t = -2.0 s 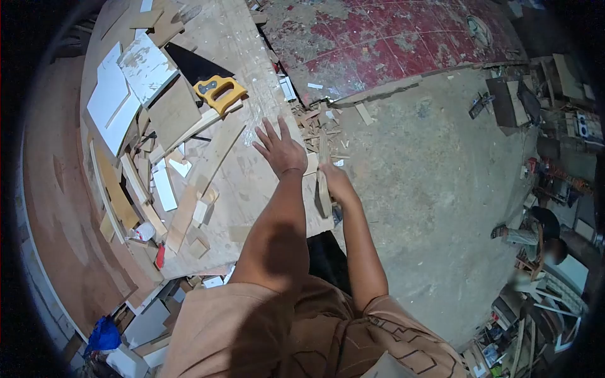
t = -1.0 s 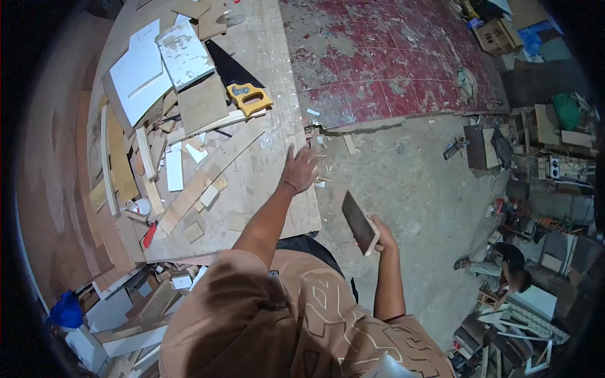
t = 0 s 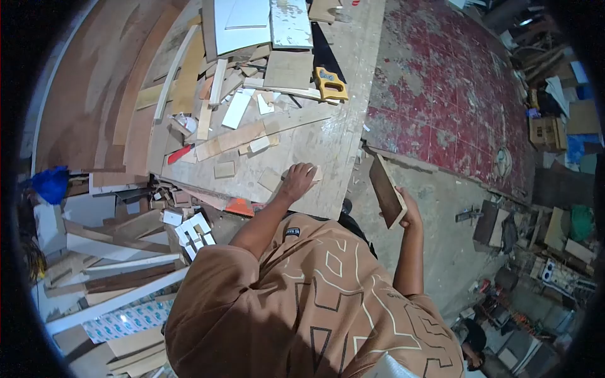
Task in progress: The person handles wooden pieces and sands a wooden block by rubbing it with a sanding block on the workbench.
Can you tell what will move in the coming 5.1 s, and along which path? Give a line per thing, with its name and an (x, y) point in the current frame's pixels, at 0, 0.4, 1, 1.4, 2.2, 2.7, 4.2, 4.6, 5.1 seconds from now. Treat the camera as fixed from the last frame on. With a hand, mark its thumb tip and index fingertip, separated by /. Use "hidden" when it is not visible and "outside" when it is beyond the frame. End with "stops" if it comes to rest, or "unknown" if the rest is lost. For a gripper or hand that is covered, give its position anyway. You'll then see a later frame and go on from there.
sanding block with dark red sandpaper: (387, 191) (390, 186) (377, 173) (332, 161) (327, 159) (327, 159) (306, 170) stops
small square wooden piece: (315, 174) (315, 182) (303, 183) (274, 180) stops
small rectangular wooden piece: (269, 180) (269, 180) (269, 180) (251, 180) (201, 170) (203, 171) (212, 156) (217, 153) (215, 149)
left hand: (313, 182)/(314, 167) (318, 190)/(311, 174) (301, 185)/(302, 175) (246, 178)/(241, 172) (192, 169)/(194, 167) (202, 180)/(192, 167) (199, 152)/(211, 138) stops
right hand: (399, 186)/(388, 190) (401, 182)/(392, 186) (383, 171)/(373, 172) (328, 180)/(337, 152) (314, 186)/(325, 158) (312, 186)/(324, 158) (217, 184)/(204, 129) (220, 181)/(221, 116) (225, 169)/(218, 128)

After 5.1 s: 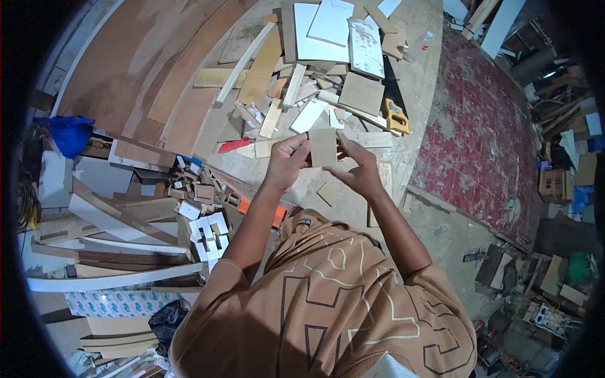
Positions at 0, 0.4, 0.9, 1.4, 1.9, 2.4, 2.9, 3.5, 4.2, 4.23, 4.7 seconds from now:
sanding block with dark red sandpaper: (382, 187) (382, 187) (382, 187) (382, 187) (383, 186) (409, 208) (435, 235) (401, 201) (387, 190) stops
small square wooden piece: (330, 193) (330, 193) (329, 189) (344, 186) (352, 183) (379, 196) (389, 194) (376, 188) (383, 201) (382, 201) (377, 198)
small rectangular wooden piece: (323, 147) (254, 165) (262, 170) stops
left hand: (308, 141)/(319, 136) (254, 168)/(254, 159) (258, 176)/(258, 160) (346, 192)/(344, 176) (352, 193)/(357, 172) (377, 205)/(386, 189) (386, 202)/(393, 184) (383, 198)/(373, 184) (377, 202)/(381, 204) (377, 203)/(381, 204) (365, 215)/(378, 181)
right hand: (326, 169)/(336, 129) (344, 197)/(346, 182) (332, 202)/(338, 186) (343, 198)/(343, 182) (370, 206)/(388, 184) (406, 216)/(414, 202) (437, 242)/(430, 232) (403, 209)/(400, 204) (384, 200)/(384, 197) (384, 201)/(384, 197) (381, 195)/(388, 193)

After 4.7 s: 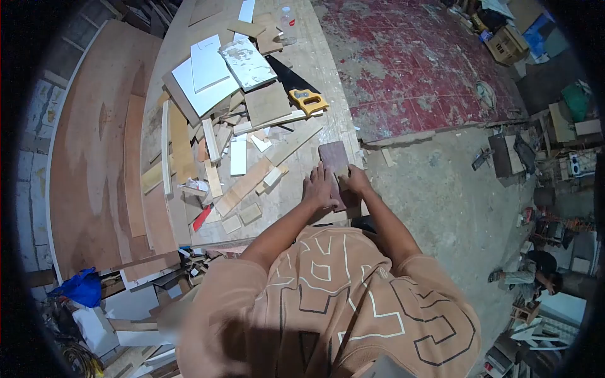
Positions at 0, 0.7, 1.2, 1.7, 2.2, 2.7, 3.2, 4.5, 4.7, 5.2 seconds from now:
small square wooden piece: (339, 180) (344, 188) (344, 187) (339, 164) (336, 152) (334, 154) (339, 175) (332, 153) (331, 157) (329, 144)
right hand: (339, 176)/(347, 169) (341, 184)/(353, 180) (341, 182)/(354, 181) (336, 160)/(348, 160) (333, 147)/(346, 148) (331, 149)/(343, 150) (334, 171)/(346, 169) (331, 149)/(339, 148) (330, 154)/(337, 154) (329, 140)/(333, 140)

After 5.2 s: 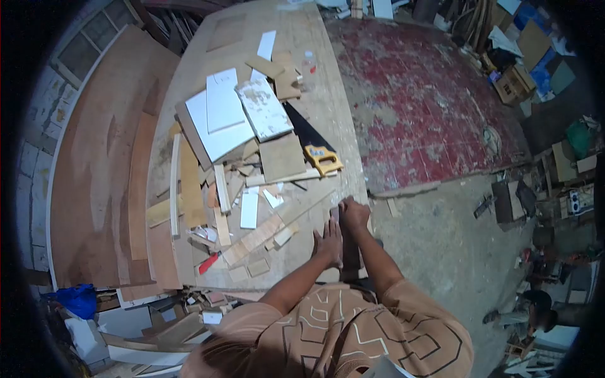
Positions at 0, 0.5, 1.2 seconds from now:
small square wooden piece: (341, 207) (345, 216) (349, 217)
right hand: (342, 203)/(346, 203) (343, 211)/(348, 211) (347, 215)/(356, 214)

